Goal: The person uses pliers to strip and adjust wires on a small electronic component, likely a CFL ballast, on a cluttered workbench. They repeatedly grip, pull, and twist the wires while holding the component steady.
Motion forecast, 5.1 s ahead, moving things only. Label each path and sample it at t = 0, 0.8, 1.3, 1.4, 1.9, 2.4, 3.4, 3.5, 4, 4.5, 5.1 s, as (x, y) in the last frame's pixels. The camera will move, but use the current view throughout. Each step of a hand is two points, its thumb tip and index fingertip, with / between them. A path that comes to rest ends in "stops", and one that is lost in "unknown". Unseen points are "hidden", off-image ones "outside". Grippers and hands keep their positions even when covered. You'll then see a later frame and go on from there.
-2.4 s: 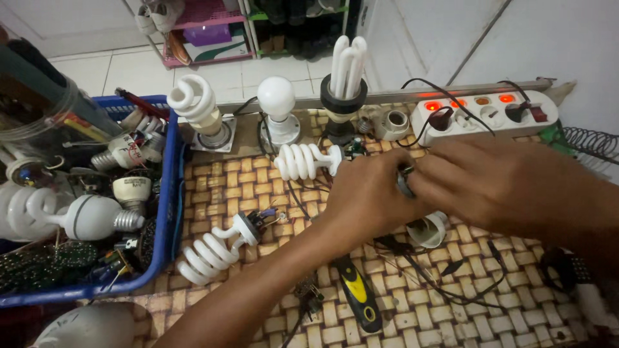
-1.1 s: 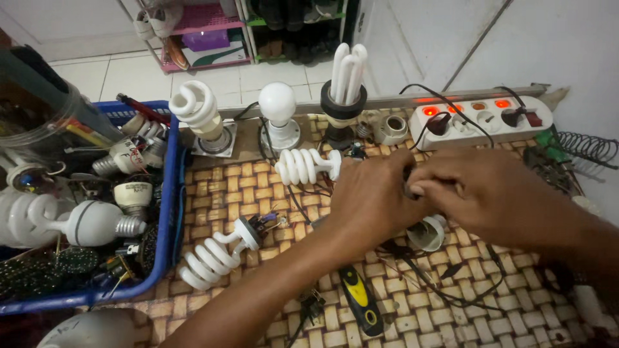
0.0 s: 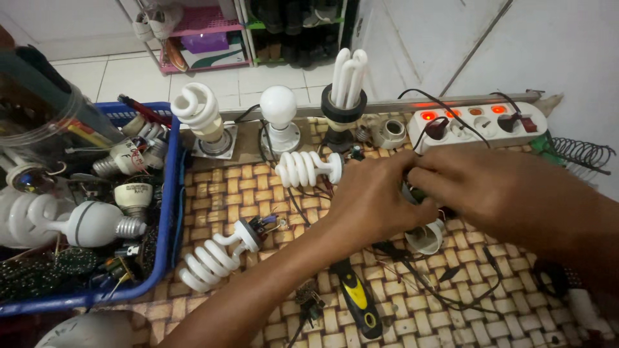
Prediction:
left hand: (430, 202)/(420, 176) (429, 201)/(416, 176) (425, 203)/(398, 176) (425, 206)/(401, 174) (428, 201)/(412, 185) (428, 198)/(407, 180) (427, 196)/(411, 184) (425, 196)/(410, 183) (430, 201)/(413, 179) (440, 208)/(428, 180) (432, 200)/(414, 188)
right hand: (444, 211)/(408, 173) (439, 199)/(418, 179) (425, 189)/(413, 181) (420, 188)/(415, 189) (416, 189)/(413, 176) (426, 193)/(422, 175) (423, 183)/(415, 173) (426, 187)/(417, 171) (449, 197)/(420, 178) (446, 212)/(417, 187) (445, 206)/(418, 185)

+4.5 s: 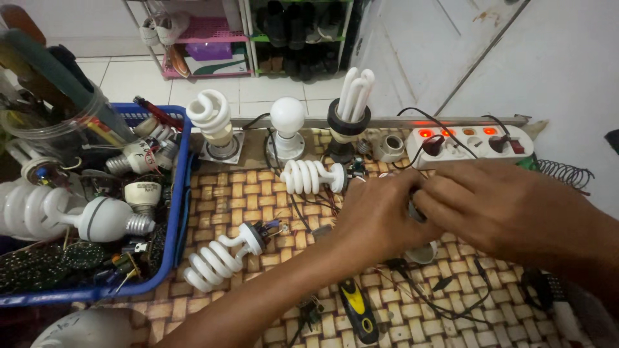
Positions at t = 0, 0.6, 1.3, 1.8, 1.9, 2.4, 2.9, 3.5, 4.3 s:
CFL bulb with exposed ballast circuit: (416, 205) (415, 207) (422, 207) (421, 202) (419, 197) (408, 201) (405, 196) (409, 197) (412, 204)
dark-handled pliers: hidden hidden hidden hidden hidden hidden hidden (465, 226) (452, 225)
left hand: (438, 218)/(427, 192) (430, 211)/(413, 199) (442, 224)/(426, 198) (439, 213)/(432, 195) (438, 213)/(432, 188) (422, 211)/(404, 196) (420, 205)/(407, 184) (422, 206)/(405, 190) (422, 214)/(407, 191)
right hand: (442, 222)/(417, 197) (441, 217)/(418, 196) (447, 218)/(434, 201) (466, 217)/(462, 198) (513, 196)/(498, 183) (421, 293)/(426, 279) (386, 264)/(390, 252) (473, 242)/(484, 241) (452, 234)/(469, 231)

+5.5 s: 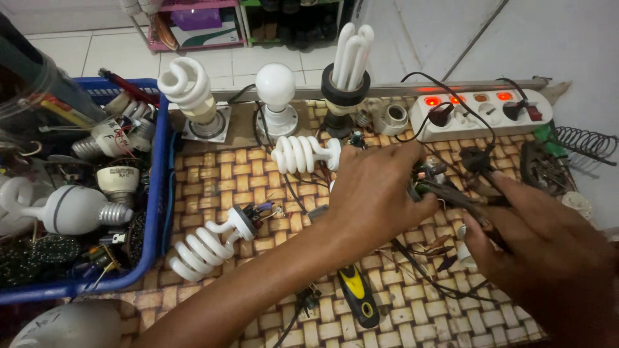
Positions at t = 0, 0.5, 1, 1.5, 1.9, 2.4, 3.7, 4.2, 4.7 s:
dark-handled pliers: (466, 205) (464, 205) (466, 205) (466, 206) (464, 207) (456, 201) (459, 194) (454, 195) (455, 204)
right hand: (470, 218)/(483, 210) (468, 216)/(481, 215) (470, 216)/(482, 219) (472, 221)/(496, 233) (469, 227)/(511, 259) (473, 222)/(510, 249) (471, 212)/(510, 228) (477, 196)/(514, 234) (475, 212)/(517, 237)

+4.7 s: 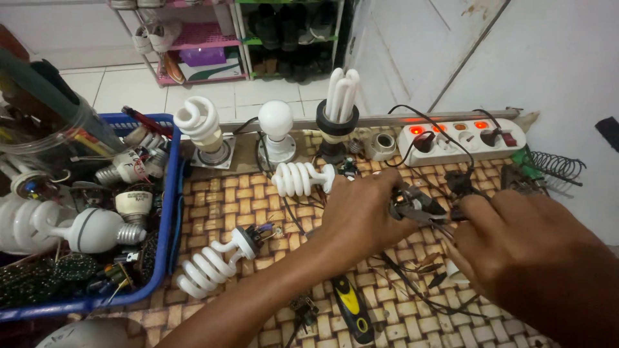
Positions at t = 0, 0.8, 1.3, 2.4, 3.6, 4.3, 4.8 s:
CFL bulb with exposed ballast circuit: (400, 202) (405, 208) (406, 204) (406, 203) (408, 207) (412, 210) (412, 211)
dark-handled pliers: (435, 221) (442, 217) (441, 219) (441, 220) (441, 224) (454, 229) (454, 226)
left hand: (423, 217)/(396, 199) (424, 224)/(414, 208) (427, 217)/(405, 202) (427, 216)/(401, 202) (414, 222)/(407, 193) (431, 223)/(421, 201) (431, 220)/(421, 202)
right hand: (453, 228)/(490, 250) (471, 220)/(500, 246) (466, 232)/(496, 261) (464, 230)/(490, 249) (451, 229)/(495, 269) (474, 262)/(485, 234) (468, 252)/(491, 240)

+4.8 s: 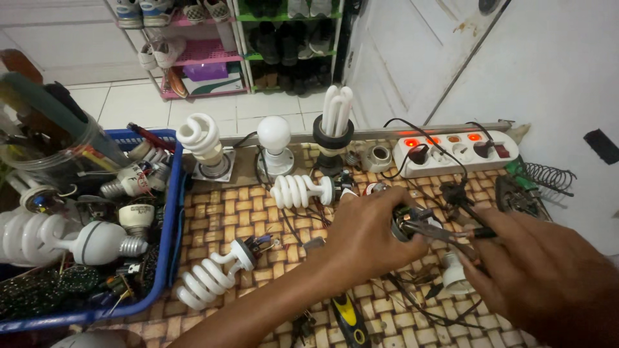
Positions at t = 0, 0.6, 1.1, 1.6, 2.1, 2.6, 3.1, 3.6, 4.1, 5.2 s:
CFL bulb with exposed ballast circuit: (405, 222) (404, 222) (404, 222) (403, 221) (400, 218) (396, 214) (395, 212) stops
dark-handled pliers: (447, 237) (443, 240) (442, 239) (442, 243) (438, 239) (428, 233) (425, 228) (424, 230) (423, 235) (434, 224)
left hand: (423, 231)/(413, 213) (421, 239)/(412, 214) (422, 237)/(412, 209) (417, 232)/(398, 215) (419, 226)/(404, 210) (409, 228)/(395, 211) (405, 226)/(389, 207) (403, 226)/(386, 196) (398, 224)/(385, 191) (404, 220)/(386, 203)
right hand: (461, 263)/(482, 250) (451, 261)/(475, 246) (454, 265)/(479, 262) (449, 268)/(471, 268) (445, 273)/(469, 271) (469, 244)/(474, 267) (426, 254)/(455, 257) (429, 234)/(457, 277) (432, 239)/(458, 276) (447, 258)/(465, 233)

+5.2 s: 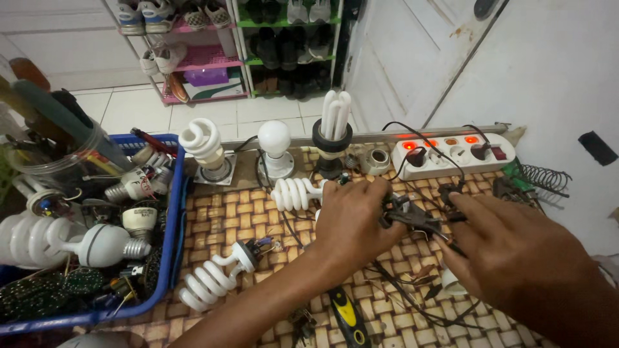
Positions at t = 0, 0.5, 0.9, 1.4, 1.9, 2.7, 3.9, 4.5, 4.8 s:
CFL bulb with exposed ballast circuit: (391, 210) (393, 212) (392, 212) (391, 213) (394, 214) (396, 215) (405, 224) (410, 227) (399, 220)
dark-handled pliers: (430, 225) (430, 226) (430, 226) (429, 230) (429, 233) (431, 232) (440, 239) (445, 256) (440, 268)
left hand: (401, 221)/(383, 204) (404, 226)/(386, 206) (404, 227)/(386, 207) (406, 228)/(390, 204) (405, 233)/(388, 209) (405, 232)/(388, 209) (411, 235)/(402, 216) (416, 246)/(403, 221) (416, 238)/(396, 207)
right hand: (444, 258)/(460, 233) (439, 263)/(459, 235) (442, 266)/(463, 235) (444, 265)/(462, 232) (444, 265)/(464, 240) (443, 266)/(466, 242) (450, 245)/(497, 292) (451, 258)/(470, 315) (454, 270)/(466, 325)

